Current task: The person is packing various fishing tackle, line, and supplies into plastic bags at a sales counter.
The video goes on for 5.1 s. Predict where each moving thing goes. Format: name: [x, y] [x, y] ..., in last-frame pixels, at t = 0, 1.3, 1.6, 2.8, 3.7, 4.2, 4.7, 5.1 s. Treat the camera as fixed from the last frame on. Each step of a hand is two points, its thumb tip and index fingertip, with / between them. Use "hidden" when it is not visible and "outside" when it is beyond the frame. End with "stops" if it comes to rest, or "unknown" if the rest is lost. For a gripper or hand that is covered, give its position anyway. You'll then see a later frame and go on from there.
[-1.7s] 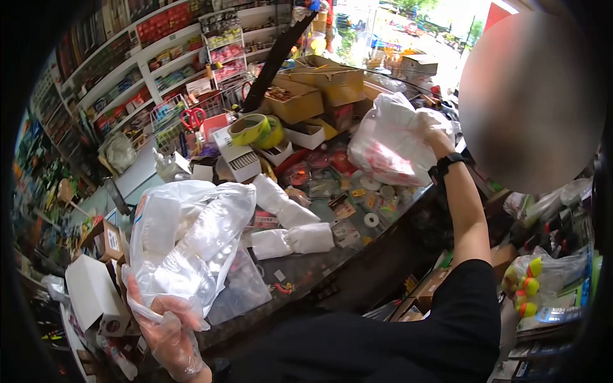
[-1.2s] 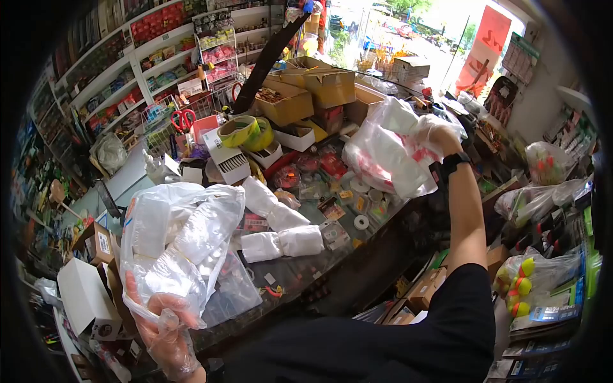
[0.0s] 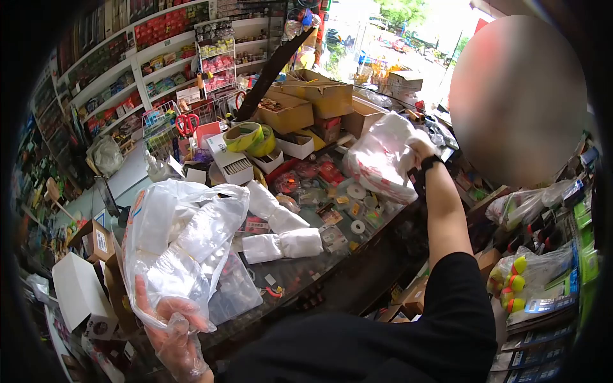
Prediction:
white shopping bag with orange and blue logo: [179, 244] [138, 248] [144, 250] [181, 225] [160, 252] [142, 254] [154, 244] [162, 237]
large clear plastic bag: [383, 158] [389, 172] stops
thin clear plastic scrap: hidden hidden hidden [219, 145] [270, 160] [174, 51] hidden hidden
left hand: [181, 316]/[143, 275] [192, 331]/[144, 273] [221, 331]/[177, 268] [97, 233]/[100, 209] [139, 316]/[137, 286] [174, 348]/[170, 328] unknown
right hand: [410, 149]/[411, 146] [260, 282]/[229, 271] [150, 245]/[151, 238] [217, 107]/[212, 111] [330, 126]/[325, 125] outside unknown

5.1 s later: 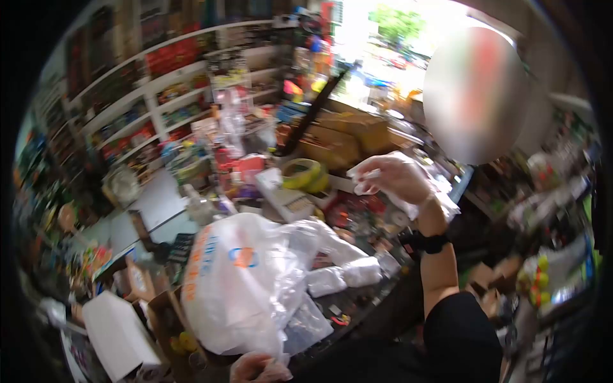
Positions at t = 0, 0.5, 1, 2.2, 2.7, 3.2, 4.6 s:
white shopping bag with orange and blue logo: [244, 282] [259, 276] [300, 257] [310, 267] [307, 259] [262, 266] [271, 274]
bundle of red-printed white bags: hidden hidden [424, 187] [315, 281] [240, 260] [256, 250] [292, 266]
left hand: [278, 371]/[272, 353] [255, 357]/[253, 345] [333, 336]/[308, 320] [371, 332]/[294, 296] [336, 280]/[288, 263] [277, 272]/[264, 266] [273, 278]/[300, 271]
right hand: [367, 172]/[359, 173] [430, 188]/[433, 187] [410, 203]/[416, 192] [307, 278]/[292, 274] [253, 288]/[247, 279] [422, 195]/[416, 191] [422, 199]/[424, 188]

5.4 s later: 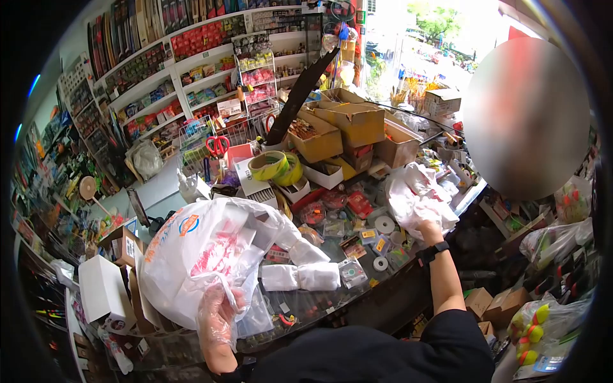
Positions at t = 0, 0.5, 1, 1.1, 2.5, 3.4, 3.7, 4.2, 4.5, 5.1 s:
white shopping bag with orange and blue logo: [203, 260] [178, 277] [174, 276] [169, 275] [219, 257] [231, 253] [234, 254] [215, 256] [199, 256] [180, 264]
bundle of red-printed white bags: [218, 254] hidden hidden hidden [236, 256] [246, 255] [248, 254] [234, 258] [221, 255] hidden
bundle of red-printed white bags: hidden hidden hidden hidden hidden hidden [421, 198] [421, 190] [445, 203] [206, 264]
left hand: [217, 285]/[226, 282] [211, 307]/[224, 302] [211, 309]/[223, 306] [198, 306]/[213, 303] [244, 330]/[246, 314] [250, 309]/[246, 301] [254, 305]/[250, 298] [227, 309]/[224, 298] [202, 317]/[184, 283] [199, 346]/[161, 292]
right hand: [411, 211]/[417, 199] [409, 203]/[414, 193] [420, 197]/[425, 188] [419, 191]/[424, 183] [288, 229]/[288, 228] [417, 187]/[424, 181] [405, 208]/[418, 196] [427, 187]/[431, 182] [457, 182]/[447, 174] [196, 254]/[193, 253]

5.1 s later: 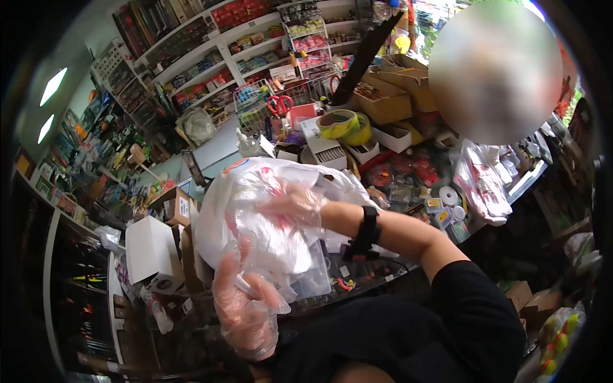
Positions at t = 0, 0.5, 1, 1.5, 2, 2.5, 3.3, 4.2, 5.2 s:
white shopping bag with orange and blue logo: [254, 215] [252, 213] [284, 215] [308, 212] [292, 211] [259, 215] [309, 215] [277, 218] [298, 219]
bundle of red-printed white bags: [273, 220] [274, 233] [291, 235] [318, 217] [302, 221] hidden hidden hidden hidden
bundle of red-printed white bags: hidden hidden hidden [485, 177] [525, 188] [328, 234] [326, 221] [292, 232] hidden
bundle of red-printed white bags: hidden hidden hidden hidden hidden hidden [481, 173] [501, 158] [313, 238]
left hand: [267, 309]/[227, 248] [275, 312]/[238, 255] [268, 301]/[241, 257] [290, 276]/[264, 244] [280, 289]/[244, 238] [272, 319]/[232, 248] [282, 274]/[264, 252] [269, 304]/[236, 246] [273, 306]/[244, 256]
right hand: [264, 209]/[260, 209] [263, 217]/[260, 213] [297, 222]/[296, 222] [482, 174]/[486, 168] [522, 165]/[518, 157] [335, 216]/[314, 220] [474, 160]/[480, 160] [498, 162]/[497, 142] [296, 236]/[283, 234]

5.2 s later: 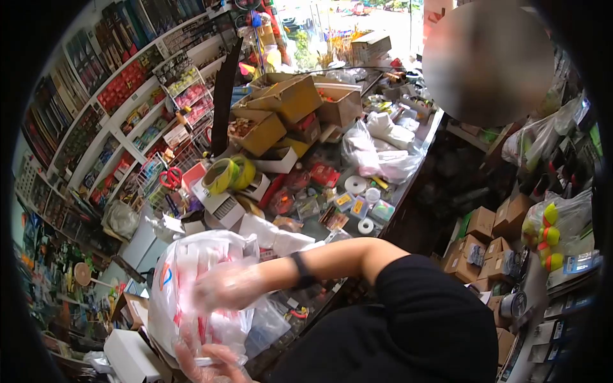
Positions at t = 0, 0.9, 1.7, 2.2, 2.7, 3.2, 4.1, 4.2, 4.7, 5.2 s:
white shopping bag with orange and blue logo: [201, 292] [209, 283] [189, 298] [189, 298] [189, 298] [189, 298] [189, 298] [169, 336] [150, 353] [173, 315]
large clear plastic bag: [375, 153] [373, 153] [320, 169] [269, 230] [314, 190] stops
bundle of red-printed white bags: [211, 306] [227, 275] [201, 291] [201, 291] [201, 291] [201, 291] hidden hidden hidden hidden
loose bunch of red-printed white bags: [362, 148] [370, 151] [324, 181] [389, 135] [309, 171] [256, 230] [241, 328] [240, 333] [208, 347] hidden
left hand: [217, 371]/[177, 339] [216, 340]/[202, 339] [247, 330]/[217, 309] [255, 235]/[250, 228] [316, 216]/[296, 202] [239, 247]/[224, 232] [205, 364]/[175, 367] [201, 371]/[184, 370] outside/[175, 366] [251, 379]/[227, 352]
right hand: [220, 301]/[208, 304] [377, 155]/[380, 151] [344, 207]/[331, 163] [386, 140]/[386, 119] [313, 203]/[316, 153] [297, 200]/[287, 196] [251, 300]/[236, 308] [247, 305]/[232, 314] [192, 313]/[191, 318] [178, 314]/[175, 309]

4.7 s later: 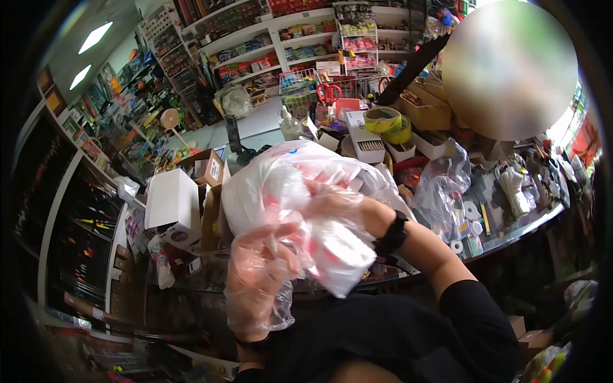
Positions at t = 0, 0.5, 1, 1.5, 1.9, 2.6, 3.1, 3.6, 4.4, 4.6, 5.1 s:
white shopping bag with orange and blue logo: [287, 187] [358, 171] [386, 168] [399, 162] [388, 144] [355, 162] [389, 172] [380, 171] [386, 162] [394, 157] [375, 167]
large clear plastic bag: [443, 190] [443, 190] [443, 190] [443, 190] [443, 190] [443, 190] [443, 190] [500, 155] [492, 94] [499, 101] [501, 111]
left hand: [282, 262]/[270, 223] [336, 283]/[339, 244] [270, 256]/[265, 215] [280, 256]/[264, 223] [293, 244]/[263, 202] [313, 291]/[299, 220] [301, 264]/[290, 206] [285, 259]/[270, 220] [290, 261]/[291, 245] [297, 259]/[298, 243] [293, 265]/[274, 229]
right hand: [300, 198]/[290, 202] [272, 192]/[271, 188] [479, 159]/[475, 155] [511, 186]/[518, 190] [514, 184]/[511, 183] [268, 210]/[262, 196] [377, 186]/[396, 152] [533, 146]/[531, 144] [522, 115]/[519, 113] [520, 125]/[519, 122] [541, 134]/[547, 141]

